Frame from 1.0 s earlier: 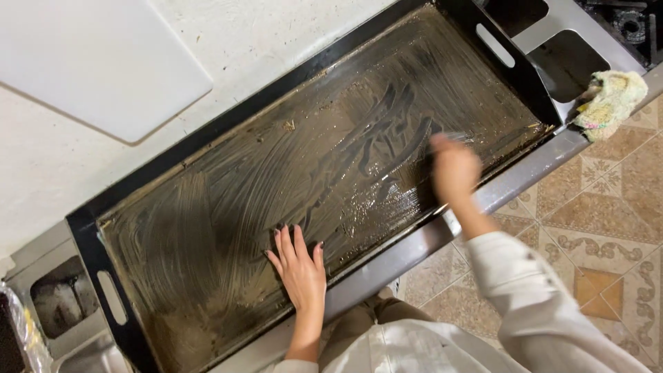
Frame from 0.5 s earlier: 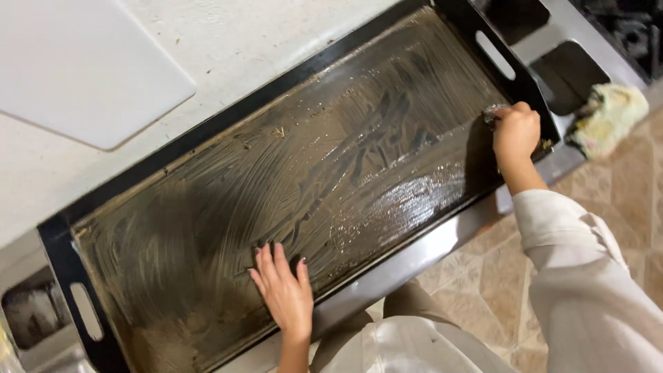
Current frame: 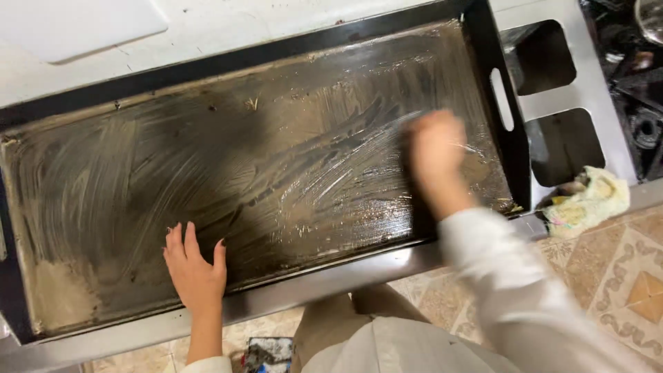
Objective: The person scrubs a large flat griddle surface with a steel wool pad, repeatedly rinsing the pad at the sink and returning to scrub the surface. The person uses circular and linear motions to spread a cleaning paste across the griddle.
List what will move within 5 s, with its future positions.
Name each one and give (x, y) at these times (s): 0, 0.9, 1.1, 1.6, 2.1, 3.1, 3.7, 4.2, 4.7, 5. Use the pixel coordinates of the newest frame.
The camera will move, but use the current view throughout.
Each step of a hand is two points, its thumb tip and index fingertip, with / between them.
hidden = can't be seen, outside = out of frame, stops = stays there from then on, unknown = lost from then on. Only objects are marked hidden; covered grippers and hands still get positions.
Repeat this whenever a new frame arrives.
steel wool pad: (423, 120) (366, 82) (185, 186) (433, 33) (151, 119) (260, 124) (171, 239) (463, 201) (223, 263) (218, 264)
left hand: (220, 243)/(190, 226) (210, 250)/(188, 231) (209, 250)/(186, 232) (207, 257)/(184, 238) (201, 256)/(176, 241) (198, 253)/(181, 240) (167, 269)/(148, 255) (180, 254)/(157, 245) (157, 275)/(146, 254) (139, 278)/(130, 256)
right hand: (424, 128)/(420, 129) (376, 91)/(381, 86) (187, 193)/(186, 195) (439, 33)/(447, 33) (163, 114)/(156, 109) (273, 128)/(271, 117) (182, 249)/(180, 253) (476, 210)/(465, 203) (230, 270)/(228, 278) (222, 261)/(223, 259)

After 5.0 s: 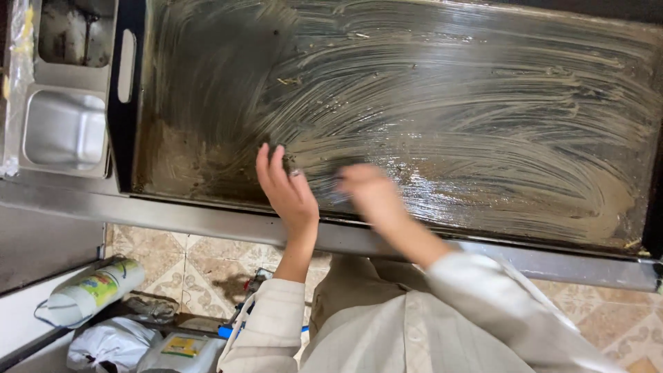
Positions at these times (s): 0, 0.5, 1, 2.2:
steel wool pad: (338, 189) (563, 191) (492, 218) (486, 138)
left hand: (292, 171)/(282, 145) (339, 169)/(315, 140) (376, 183)/(369, 147) (455, 178)/(451, 145)
right hand: (345, 187)/(343, 186) (562, 191)/(559, 193) (479, 216)/(477, 214) (482, 152)/(478, 150)

